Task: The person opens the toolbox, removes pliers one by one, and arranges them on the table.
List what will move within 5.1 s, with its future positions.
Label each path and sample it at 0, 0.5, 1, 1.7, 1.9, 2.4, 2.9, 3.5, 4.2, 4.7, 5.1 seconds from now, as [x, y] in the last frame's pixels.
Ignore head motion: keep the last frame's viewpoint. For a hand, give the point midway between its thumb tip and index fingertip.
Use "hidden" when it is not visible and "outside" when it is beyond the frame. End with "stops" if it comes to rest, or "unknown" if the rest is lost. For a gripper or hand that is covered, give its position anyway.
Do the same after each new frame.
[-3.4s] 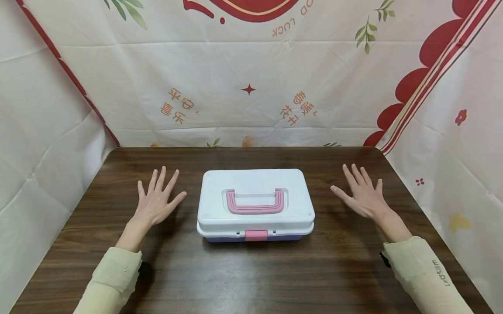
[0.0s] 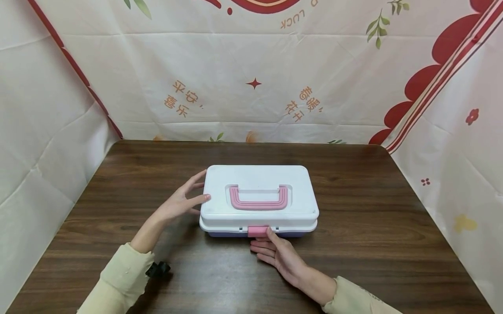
right hand: [270, 234] [269, 233] [268, 242] [271, 248] [274, 248] [283, 256] [319, 208] [316, 210] [317, 207] [323, 190] [324, 170]

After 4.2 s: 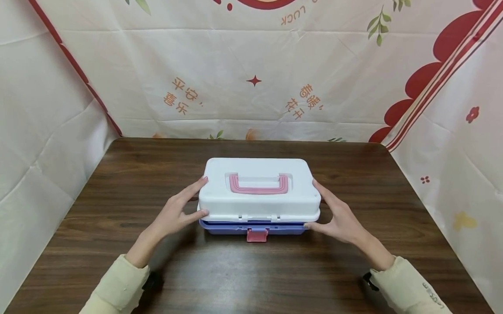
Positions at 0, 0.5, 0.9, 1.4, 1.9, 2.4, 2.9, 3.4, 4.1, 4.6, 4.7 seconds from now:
blue toolbox with white lid: [259, 196] [259, 194] [258, 191] [258, 180] [258, 177] [257, 177] stops
left hand: [216, 197] [214, 186] [214, 163] [213, 134] [216, 138] [218, 147] [218, 151] [218, 156] [214, 155] [216, 186] [218, 190]
right hand: [317, 205] [323, 188] [324, 168] [319, 138] [314, 136] [309, 149] [307, 152] [306, 156] [310, 141] [283, 117] [276, 119]

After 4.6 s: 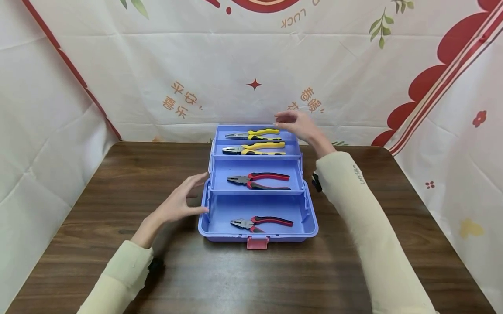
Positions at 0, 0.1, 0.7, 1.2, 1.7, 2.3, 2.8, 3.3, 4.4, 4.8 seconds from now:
yellow needle-nose pliers: [253, 135] [253, 135] [253, 135] [252, 135] [253, 135] [256, 129] [259, 125] [273, 130] [311, 156] [328, 171]
right hand: [283, 120] [276, 122] [259, 128] [257, 133] [255, 133] [258, 127] [262, 120] [277, 123] [317, 146] [332, 162]

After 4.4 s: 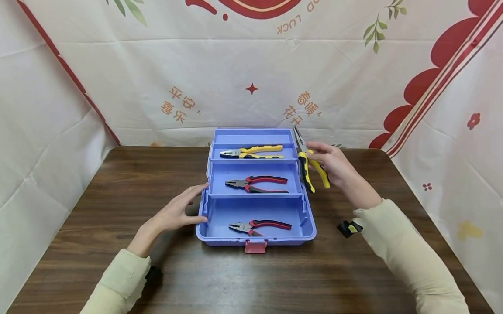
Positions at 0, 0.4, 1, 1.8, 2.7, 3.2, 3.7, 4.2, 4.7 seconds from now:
yellow needle-nose pliers: [307, 159] [323, 174] [323, 203] [318, 209] [314, 215] stops
right hand: [313, 149] [328, 164] [329, 193] [327, 202] [314, 155] [262, 137] [249, 145] [249, 150] [248, 153]

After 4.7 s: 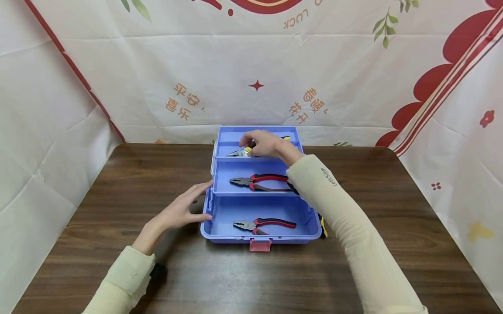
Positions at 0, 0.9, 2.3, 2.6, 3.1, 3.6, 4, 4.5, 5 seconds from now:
yellow combination pliers: [255, 151] [260, 148] [308, 138] [326, 149] [351, 176] [356, 200] [353, 208] [350, 211] [345, 223]
right hand: [253, 151] [255, 143] [308, 119] [327, 131] [351, 158] [356, 185] [351, 192] [348, 196] [349, 191]

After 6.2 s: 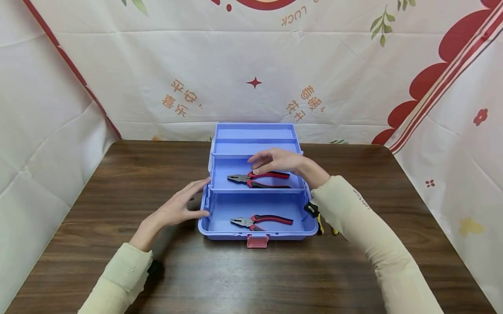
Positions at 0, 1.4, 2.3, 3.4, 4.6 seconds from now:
red and black pliers: [256, 180] [255, 180] [259, 172] [306, 167] [367, 196]
right hand: [260, 167] [258, 182] [257, 171] [305, 161] [367, 189]

